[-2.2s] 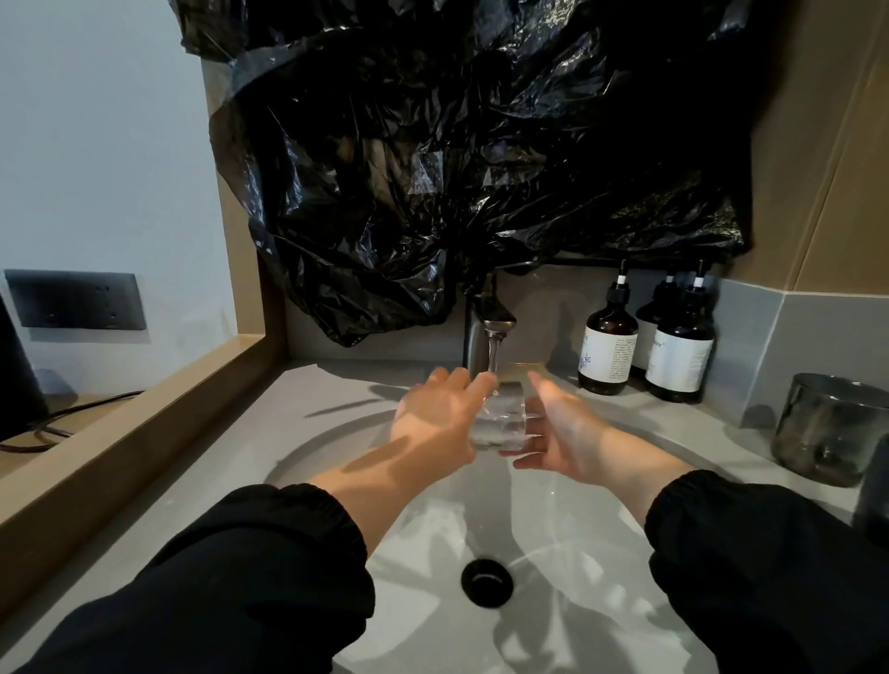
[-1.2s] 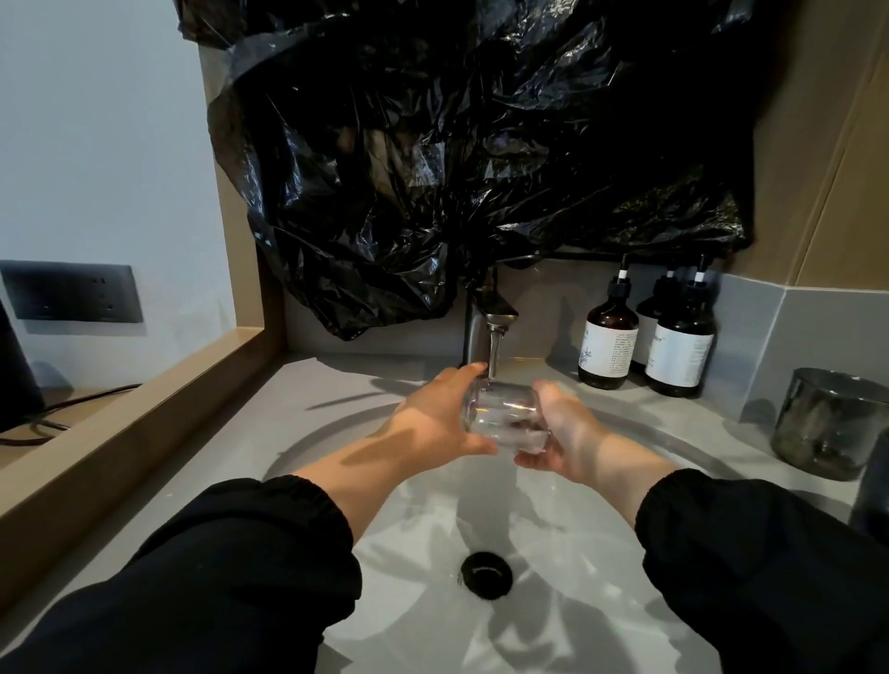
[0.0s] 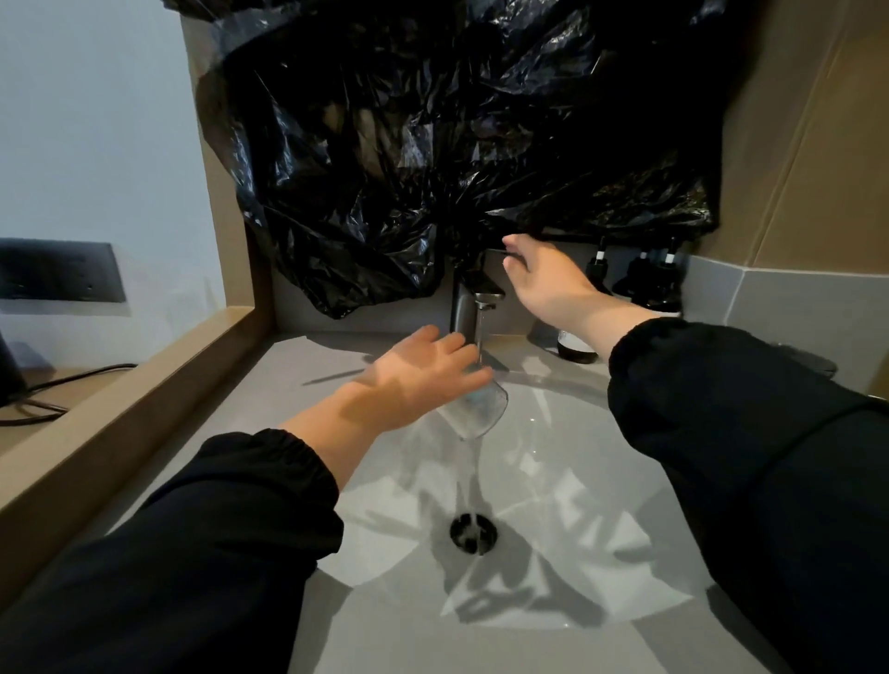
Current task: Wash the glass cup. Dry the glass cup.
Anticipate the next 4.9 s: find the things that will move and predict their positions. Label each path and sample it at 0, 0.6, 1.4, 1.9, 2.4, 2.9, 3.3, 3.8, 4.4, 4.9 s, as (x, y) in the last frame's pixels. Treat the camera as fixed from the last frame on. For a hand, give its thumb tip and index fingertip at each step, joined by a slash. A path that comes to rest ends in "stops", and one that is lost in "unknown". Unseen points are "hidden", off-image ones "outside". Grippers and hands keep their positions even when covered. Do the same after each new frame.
clear glass cup: (472, 404) (497, 430) (733, 383) (726, 407) (689, 399) (508, 379) (484, 400) (475, 415) (477, 420) (471, 422)
dark brown cloth: hidden hidden outside outside outside (611, 356) (553, 390) (536, 409) (517, 391) (514, 426)
left hand: (394, 382)/(461, 366) (458, 441)/(495, 384) (772, 434)/(700, 358) (752, 461)/(691, 369) (724, 444)/(652, 363) (547, 407)/(510, 387) (483, 363)/(490, 396) (491, 373)/(493, 414) (476, 351)/(482, 394) (470, 356)/(485, 405)
right hand: (505, 258)/(504, 236) (522, 266)/(529, 240) outside outside outside (596, 313)/(596, 319) (536, 338)/(532, 346) (504, 392)/(503, 367) (507, 389)/(495, 373) (507, 427)/(482, 404)

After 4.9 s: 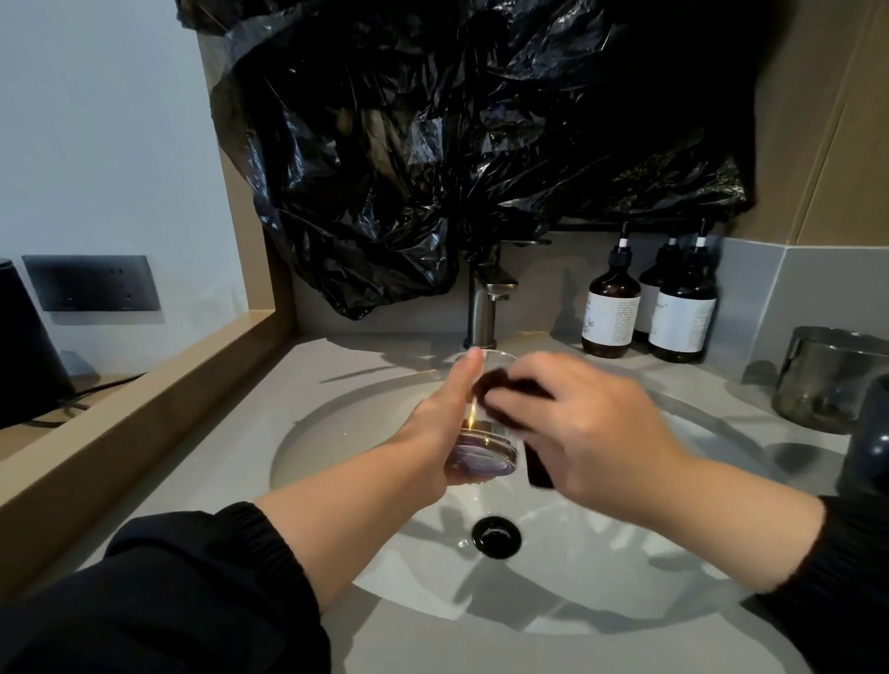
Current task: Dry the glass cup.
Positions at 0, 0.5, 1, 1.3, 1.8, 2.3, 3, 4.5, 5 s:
clear glass cup: (485, 417) (488, 406) (496, 437) (506, 456) (523, 421) (501, 394) (502, 387) (537, 464) (520, 434)
dark brown cloth: (524, 417) (515, 434) (607, 451) (622, 462) (618, 416) (554, 416) (533, 433) (648, 470) (586, 415)
left hand: (481, 347)/(500, 400) (476, 344)/(512, 412) (500, 368)/(536, 435) (524, 383)/(546, 450) (529, 394)/(523, 418) (505, 359)/(518, 390) (494, 350)/(521, 395) (568, 439)/(549, 428) (510, 371)/(525, 408)
right hand: (520, 420)/(493, 397) (522, 432)/(486, 412) (537, 433)/(530, 404) (552, 443)/(544, 439) (564, 368)/(567, 359) (528, 390)/(517, 372) (515, 409)/(506, 402) (566, 454)/(564, 445) (559, 372)/(549, 363)

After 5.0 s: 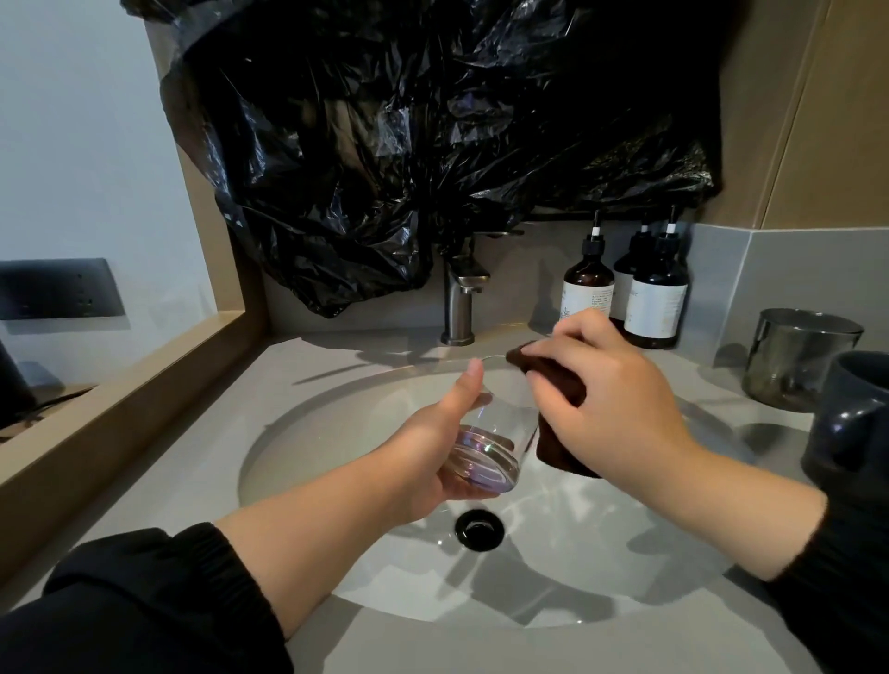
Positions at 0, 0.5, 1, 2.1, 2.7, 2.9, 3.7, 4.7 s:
clear glass cup: (495, 427) (481, 401) (482, 402) (498, 419) (472, 401) (476, 399) (513, 451) (489, 399)
dark brown cloth: (556, 406) (505, 440) (567, 414) (567, 414) (542, 451) (588, 427) (622, 454) (606, 396)
left hand: (481, 364)/(500, 401) (460, 356)/(489, 399) (455, 353)/(488, 394) (491, 366)/(501, 404) (455, 349)/(489, 403) (456, 346)/(495, 395) (547, 428)/(513, 398) (477, 359)/(512, 384)
right hand: (530, 363)/(520, 355) (488, 432)/(468, 420) (534, 357)/(516, 350) (531, 352)/(531, 344) (495, 438)/(502, 428) (540, 370)/(538, 364) (534, 421)/(538, 419) (580, 326)/(586, 332)

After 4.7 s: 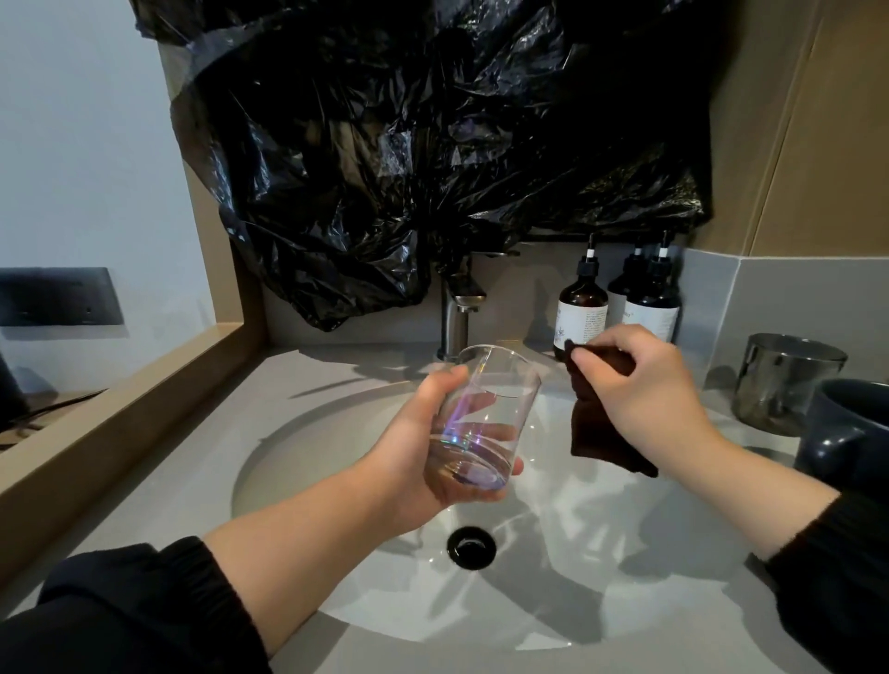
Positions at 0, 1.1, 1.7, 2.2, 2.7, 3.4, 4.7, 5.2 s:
clear glass cup: (483, 418) (476, 423) (477, 435) (486, 455) (492, 370) (498, 446) (486, 446) (517, 443)
dark brown cloth: (597, 417) (538, 444) (582, 448) (599, 493) (572, 475) (562, 440) (529, 444) (598, 451)
left hand: (472, 379)/(506, 403) (490, 380)/(493, 414) (490, 398)/(492, 422) (479, 392)/(498, 430) (540, 426)/(486, 352) (530, 491)/(509, 417) (519, 496)/(493, 426) (544, 485)/(517, 400)
right hand: (573, 348)/(579, 354) (503, 382)/(509, 388) (533, 378)/(527, 361) (529, 441)/(534, 457) (531, 396)/(529, 414) (525, 393)/(528, 369) (511, 457)/(495, 443) (551, 392)/(538, 385)

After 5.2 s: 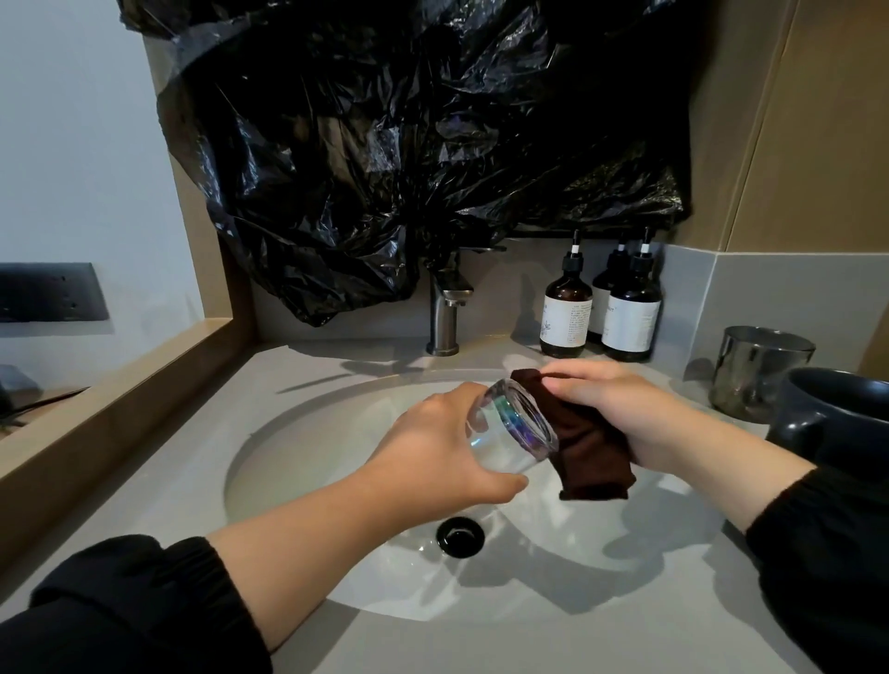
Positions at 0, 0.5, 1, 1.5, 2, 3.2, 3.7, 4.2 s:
clear glass cup: (503, 432) (474, 441) (494, 459) (497, 439) (449, 391) (473, 423) (479, 423) (469, 412)
dark brown cloth: (581, 439) (563, 423) (566, 423) (571, 433) (565, 489) (578, 443) (544, 463) (537, 446)
left hand: (529, 472)/(503, 391) (508, 434)/(485, 421) (530, 486)/(506, 432) (532, 474)/(511, 404) (454, 356)/(470, 379) (448, 377)/(453, 408) (452, 364)/(458, 384) (437, 360)/(445, 385)
right hand: (536, 383)/(523, 376) (518, 383)/(502, 380) (529, 376)/(512, 371) (524, 390)/(509, 391) (481, 435)/(499, 432) (542, 371)/(545, 396) (535, 439)/(470, 407) (511, 411)/(492, 389)

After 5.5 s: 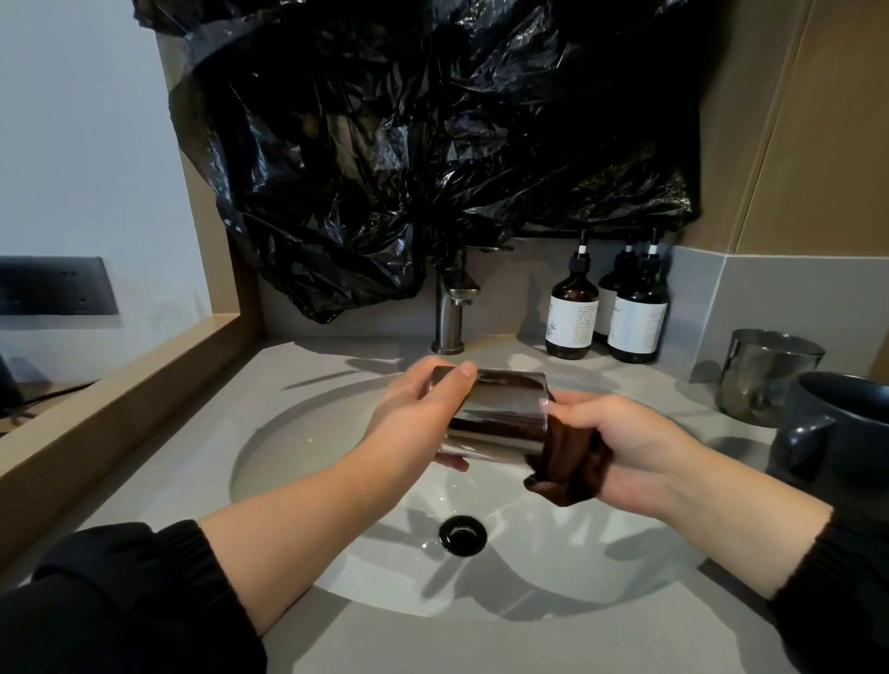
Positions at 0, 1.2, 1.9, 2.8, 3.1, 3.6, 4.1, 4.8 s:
clear glass cup: (493, 414) (473, 406) (486, 439) (468, 409) (481, 402) (526, 422) (527, 419) (512, 465)
dark brown cloth: (549, 441) (547, 423) (516, 431) (543, 388) (578, 410) (573, 438) (571, 434) (575, 484)
left hand: (471, 360)/(483, 377) (445, 357)/(456, 388) (472, 387)/(496, 436) (443, 361)/(459, 401) (450, 347)/(454, 361) (523, 420)/(514, 374) (530, 455)/(519, 377) (522, 517)/(527, 427)
right hand: (528, 418)/(499, 401) (544, 415)/(512, 375) (508, 456)/(482, 443) (596, 374)/(542, 370) (571, 389)/(555, 379) (562, 429)/(549, 427) (548, 408)/(526, 408) (549, 487)/(500, 448)

